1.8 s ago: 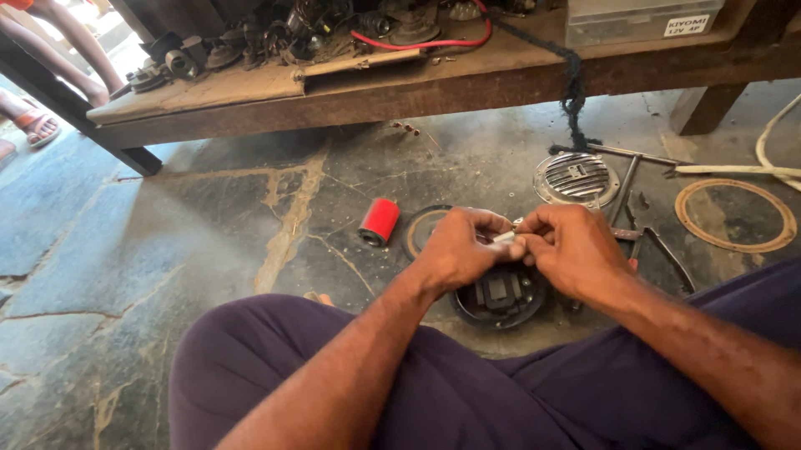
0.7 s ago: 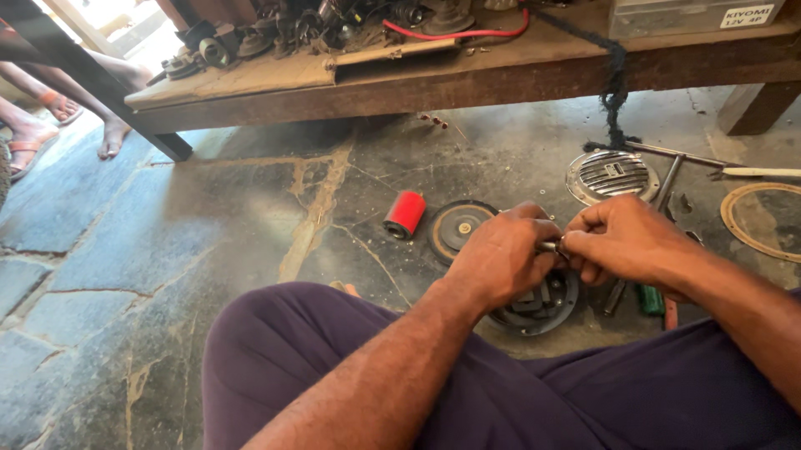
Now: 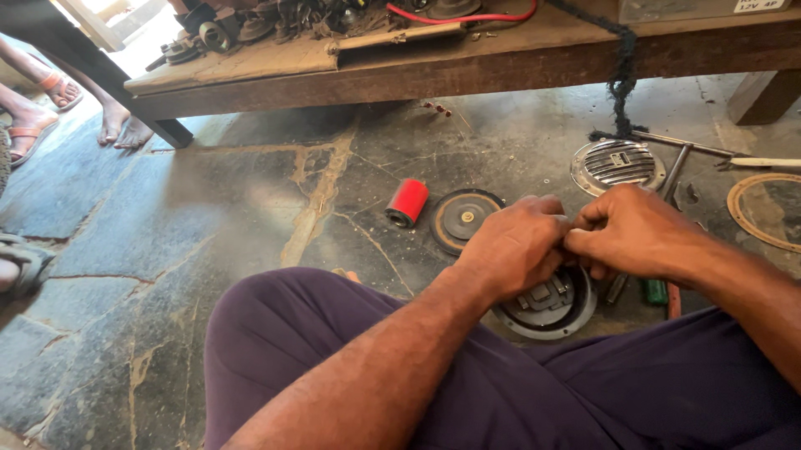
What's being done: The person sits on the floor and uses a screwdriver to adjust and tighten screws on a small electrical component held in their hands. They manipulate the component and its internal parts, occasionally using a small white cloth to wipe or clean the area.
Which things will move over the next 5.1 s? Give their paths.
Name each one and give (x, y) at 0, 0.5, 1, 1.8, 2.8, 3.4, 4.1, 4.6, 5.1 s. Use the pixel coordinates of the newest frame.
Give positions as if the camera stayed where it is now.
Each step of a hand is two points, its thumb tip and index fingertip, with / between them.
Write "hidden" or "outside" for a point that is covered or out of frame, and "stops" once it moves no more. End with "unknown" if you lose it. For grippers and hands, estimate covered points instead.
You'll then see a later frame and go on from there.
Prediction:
small metal contact breaker assembly: hidden hidden hidden hidden (521, 258) (538, 242) (543, 249) (548, 244) (538, 255)
left hand: (558, 253)/(566, 238) (558, 257)/(563, 238) (556, 256)/(561, 238) (555, 269)/(564, 249) (510, 247)/(510, 224) (526, 246)/(522, 231) (536, 246)/(539, 238) (538, 218)/(517, 208) (528, 230)/(526, 205)
right hand: (568, 239)/(579, 254) (567, 240)/(580, 252) (573, 239)/(589, 249) (578, 253)/(586, 251) (512, 286)/(525, 274) (539, 255)/(534, 251) (543, 251)/(545, 253) (558, 242)/(552, 245) (548, 270)/(538, 257)

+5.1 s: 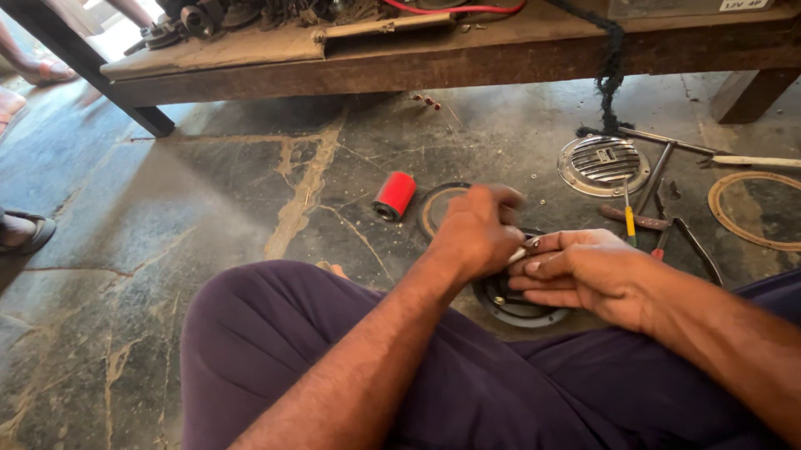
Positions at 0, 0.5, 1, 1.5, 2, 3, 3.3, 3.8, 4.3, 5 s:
small metal contact breaker assembly: (524, 250) (535, 250) (524, 235) (522, 234) (499, 230) (500, 228) (502, 226) (505, 229) stops
yellow and green screwdriver: (630, 225) (630, 225) (630, 225) (630, 225) (630, 225) (561, 240) (555, 246) (555, 248) (564, 249) (575, 250)
left hand: (515, 225)/(514, 200) (515, 238)/(528, 240) (506, 210)/(520, 200) (503, 225)/(510, 222) (483, 222)/(497, 207) (522, 236)/(511, 213) (521, 241)/(515, 220) (522, 243)/(519, 235) (523, 243)/(519, 226) (519, 241)/(506, 209)
right hand: (534, 265)/(525, 252) (541, 230)/(532, 236) (542, 238)/(528, 216) (538, 239)/(532, 213) (567, 219)/(589, 211) (569, 263)/(568, 239) (561, 275)/(558, 250) (559, 275)/(548, 255) (559, 270)/(553, 252) (584, 274)/(588, 246)

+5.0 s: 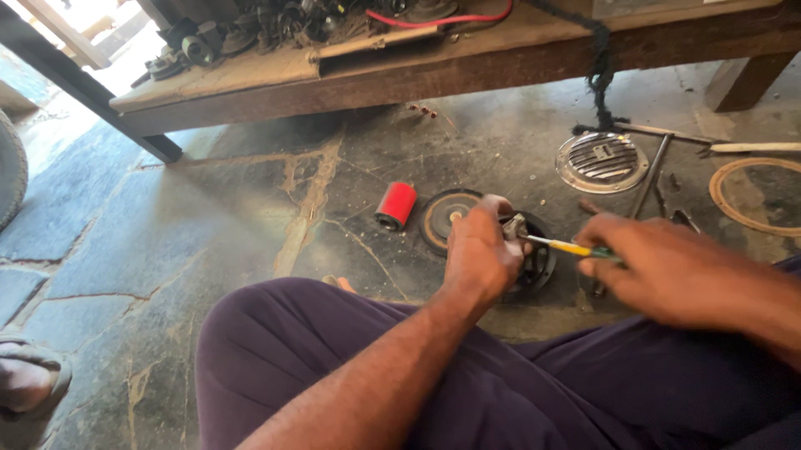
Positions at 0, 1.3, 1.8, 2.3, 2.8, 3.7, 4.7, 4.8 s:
yellow and green screwdriver: (574, 249) (557, 229) (551, 224) (547, 250) (541, 254) (531, 253) (570, 195) (552, 210)
left hand: (523, 242)/(508, 211) (511, 236)/(519, 195) (520, 232)/(513, 212) (513, 234)/(511, 216) (513, 234)/(511, 211) (507, 234)/(508, 215) (518, 231)/(510, 202) (525, 233)/(509, 208)
right hand: (590, 272)/(593, 243) (543, 239)/(538, 220) (547, 248)/(538, 220) (557, 269)/(549, 250) (546, 263)/(534, 250) (532, 263)/(529, 249) (539, 235)/(552, 217) (532, 238)/(537, 213)

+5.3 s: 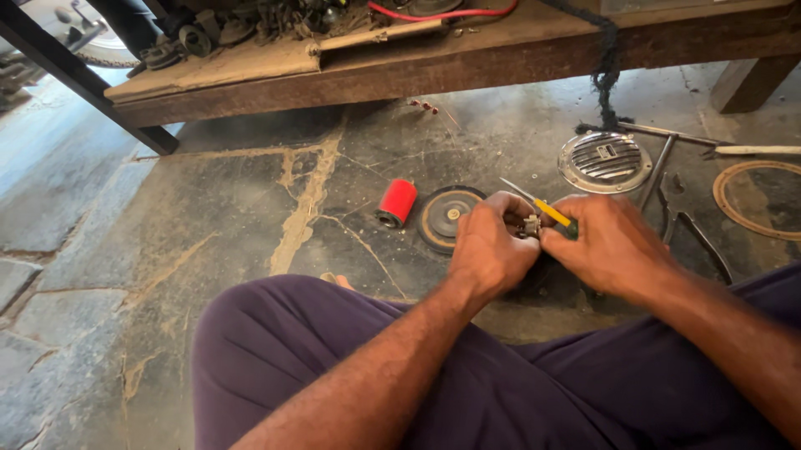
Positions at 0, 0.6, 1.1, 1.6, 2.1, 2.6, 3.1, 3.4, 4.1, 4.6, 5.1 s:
small metal contact breaker assembly: (528, 226) (529, 225) (527, 230) (533, 239) (528, 234) (526, 231) (523, 232) (521, 232) (518, 233) (510, 229) (522, 241)
yellow and green screwdriver: (554, 215) (561, 212) (565, 215) (570, 218) (575, 221) (581, 217) (576, 262) (564, 264) (555, 264) (552, 259) (593, 170)
round black horn housing: (528, 259) (526, 264) (523, 264) (532, 266) (533, 260) (535, 248) (535, 241) (535, 242) (535, 242) (532, 239) (528, 239)
left hand: (539, 233)/(531, 215) (536, 238)/(527, 213) (536, 245)/(525, 222) (544, 250)/(527, 227) (536, 247)/(529, 225) (536, 239)/(528, 210) (539, 245)/(530, 219) (538, 245)/(533, 220) (532, 242)/(534, 223) (533, 240)/(520, 216) (540, 224)/(503, 229)
right hand: (543, 235)/(551, 227) (546, 228)/(551, 224) (541, 235)/(547, 234) (546, 238)/(551, 237) (540, 239)/(543, 247) (549, 215)/(548, 237) (586, 278)/(585, 251) (574, 279)/(558, 259) (562, 283)/(551, 269) (558, 271)/(566, 282) (571, 204)/(587, 204)

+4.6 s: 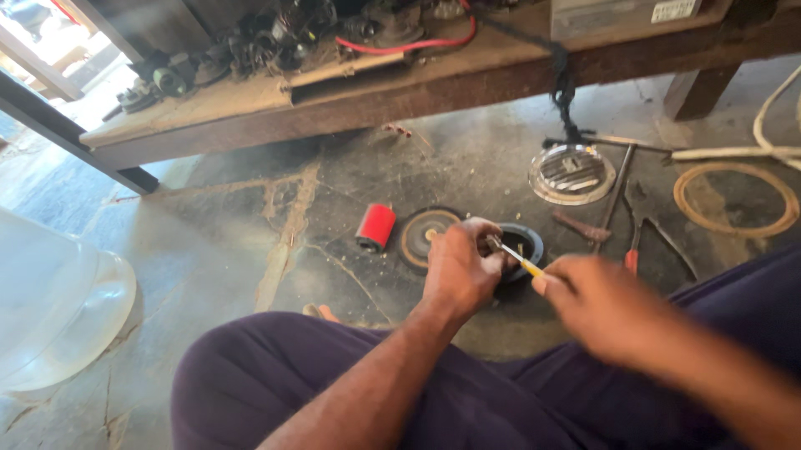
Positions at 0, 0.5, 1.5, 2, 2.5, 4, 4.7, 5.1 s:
small metal contact breaker assembly: (491, 244) (504, 254) (536, 252) (541, 256) (543, 255) (492, 231) stops
yellow and green screwdriver: (533, 270) (563, 181) (550, 214) (552, 214) (558, 210) (550, 228) (524, 236) (527, 233)
round black horn housing: (513, 251) (503, 253) (507, 273) (512, 277) (512, 277) (493, 264) stops
left hand: (513, 253)/(499, 230) (518, 236)/(484, 244) (492, 224)/(471, 251) (502, 222)/(504, 244) (499, 223)/(499, 240) (491, 230)/(496, 217) (491, 227)/(502, 221) (484, 217)/(500, 213)
right hand: (540, 281)/(549, 291) (545, 215)/(562, 214) (532, 244)/(520, 243) (533, 244)/(522, 245) (541, 243)/(532, 242) (558, 245)/(555, 225) (528, 243)/(528, 235) (541, 246)/(536, 236)

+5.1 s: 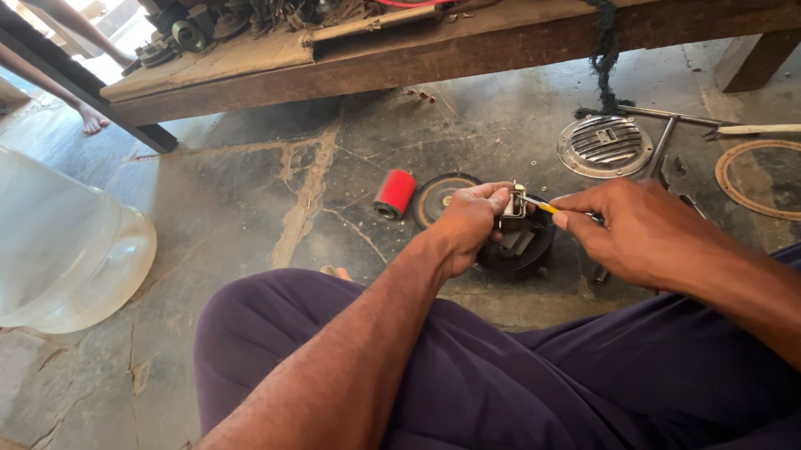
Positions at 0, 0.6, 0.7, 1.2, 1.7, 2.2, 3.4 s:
small metal contact breaker assembly: (514, 202) (512, 213) (513, 213) (512, 204) (529, 211) stops
yellow and green screwdriver: (549, 209) (546, 215) (547, 217) (557, 214) (577, 230) (577, 225) (557, 198)
left hand: (505, 191)/(521, 188) (506, 196)/(527, 199) (506, 198)/(527, 199) (516, 201)/(524, 182) (530, 230)/(537, 199) (540, 231)/(543, 204) (534, 229)/(532, 203)
right hand: (564, 222)/(558, 212) (563, 241)/(549, 218) (556, 243)/(542, 215) (550, 230)/(563, 214) (580, 255)/(593, 239) (588, 246)/(603, 234) (541, 220)/(545, 214)

